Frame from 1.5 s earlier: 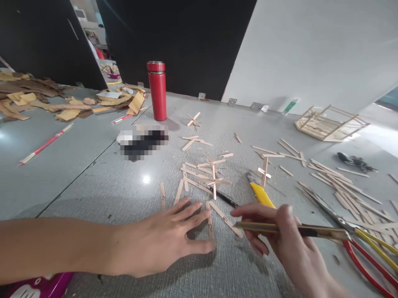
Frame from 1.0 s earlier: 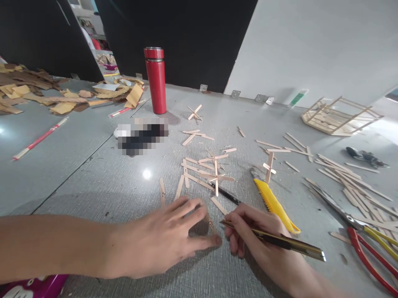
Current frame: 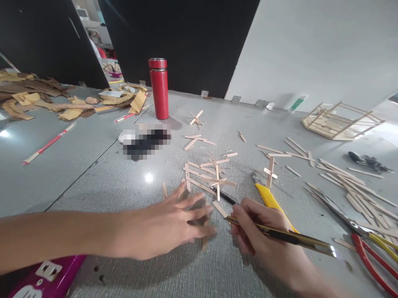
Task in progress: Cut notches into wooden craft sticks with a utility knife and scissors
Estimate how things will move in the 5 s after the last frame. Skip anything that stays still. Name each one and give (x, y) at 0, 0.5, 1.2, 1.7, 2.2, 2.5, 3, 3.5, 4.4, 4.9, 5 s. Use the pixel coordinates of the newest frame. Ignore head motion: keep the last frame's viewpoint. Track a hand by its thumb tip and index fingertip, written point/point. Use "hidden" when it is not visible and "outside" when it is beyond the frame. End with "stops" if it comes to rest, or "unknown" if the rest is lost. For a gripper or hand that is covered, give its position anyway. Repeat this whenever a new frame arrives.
slim metal utility knife with black grip: (281, 235) (260, 230) (261, 229) (261, 233) (259, 242) (260, 240) (262, 244) (262, 238) (261, 262) (276, 222) (276, 223)
wooden craft stick with marked notch: (206, 232) (211, 228) (222, 229) (225, 230) (223, 227) (222, 227) (223, 228) (224, 227) (220, 218) (222, 241) (216, 241)
left hand: (194, 232)/(213, 224) (213, 241)/(217, 208) (205, 263)/(228, 234) (204, 261)/(228, 232) (203, 253)/(226, 228) (201, 251)/(226, 228) (201, 249)/(226, 228) (202, 247)/(228, 229) (200, 249)/(224, 232) (205, 222)/(219, 220) (205, 219)/(212, 218)
right hand: (231, 206)/(238, 233) (221, 202)/(226, 229) (223, 201)/(229, 227) (222, 203)/(230, 227) (220, 208)/(230, 229) (221, 208)/(231, 231) (222, 209)/(232, 231) (221, 206)/(232, 231) (219, 224)/(229, 243) (235, 193)/(242, 220) (235, 193)/(242, 221)

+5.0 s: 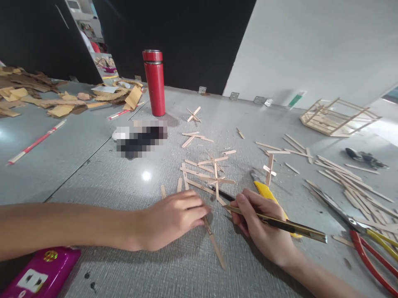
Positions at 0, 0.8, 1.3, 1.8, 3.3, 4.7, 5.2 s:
slim metal utility knife with black grip: (277, 223) (276, 239) (267, 233) (268, 232) (261, 219) (257, 209) (256, 209)
wooden craft stick with marked notch: (215, 243) (215, 226) (219, 226) (224, 227) stops
left hand: (203, 219)/(210, 218) (197, 210)/(198, 215) (210, 261)/(218, 231) (209, 259)/(223, 227) (202, 250)/(225, 226) (202, 252)/(224, 226) (202, 253)/(227, 231)
right hand: (234, 192)/(241, 220) (226, 212)/(237, 237) (223, 207)/(237, 232) (225, 203)/(234, 228) (224, 197)/(233, 223) (219, 200)/(226, 214) (230, 212)/(235, 222)

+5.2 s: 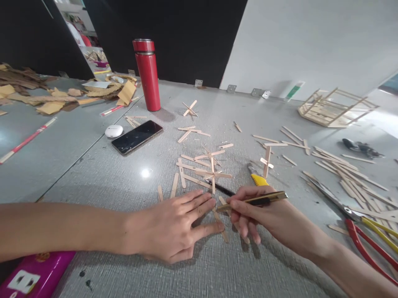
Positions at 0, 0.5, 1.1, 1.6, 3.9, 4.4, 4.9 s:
slim metal utility knife with black grip: (252, 201) (252, 200) (258, 219) (257, 212) hidden hidden outside
wooden craft stick with marked notch: (221, 223) (221, 224) (221, 224) (220, 223) (250, 257) (248, 261) (252, 254)
left hand: (199, 247)/(224, 224) (199, 248)/(224, 224) (199, 248)/(223, 222) (199, 245)/(221, 220) (232, 265)/(233, 283) (242, 262)/(238, 272) (248, 259)/(237, 261)
right hand: (226, 205)/(232, 215) (224, 193)/(235, 217) (223, 216)/(235, 234) (219, 198)/(231, 218) unknown

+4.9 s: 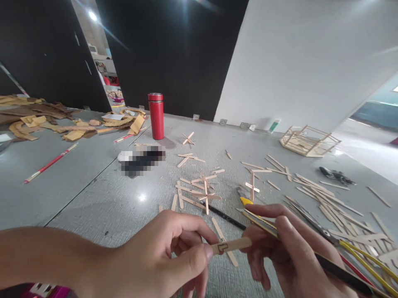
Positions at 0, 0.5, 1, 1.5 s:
slim metal utility knife with black grip: (302, 251) (252, 244) (257, 234) (256, 253)
wooden craft stick with marked notch: (224, 247) (199, 241) (202, 245) (208, 239)
left hand: (219, 247)/(216, 256) (197, 233)/(184, 235) (202, 291)/(208, 250) (199, 281)/(218, 255)
right hand: (269, 208)/(244, 212) (221, 231)/(217, 231) (230, 215)/(221, 220) (223, 227)/(223, 258)

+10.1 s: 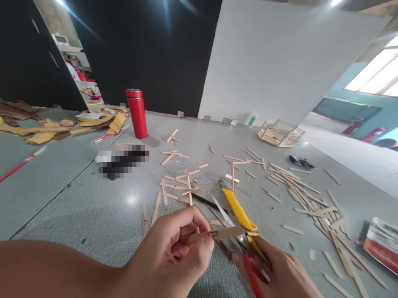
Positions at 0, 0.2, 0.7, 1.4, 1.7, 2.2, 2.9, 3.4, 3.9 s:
wooden craft stick with marked notch: (215, 235) (213, 244) (215, 251) (213, 246) (213, 241) (217, 247) (216, 258) (213, 256) (226, 256)
scissors with red and yellow handles: (240, 240) (237, 237) (230, 243) stops
left hand: (225, 243)/(204, 251) (227, 259)/(204, 253) (215, 268)/(211, 261) (217, 254)/(219, 254) (217, 243)/(215, 254) (219, 247)/(234, 265) (216, 273)/(228, 279) (226, 273)/(225, 278) (244, 269)/(224, 268)
right hand: (234, 253)/(248, 264) (233, 248)/(244, 256) (237, 254)/(239, 250) (241, 255)/(238, 247) (241, 257)/(238, 246) (239, 257)/(238, 247) (242, 257)/(239, 246) stops

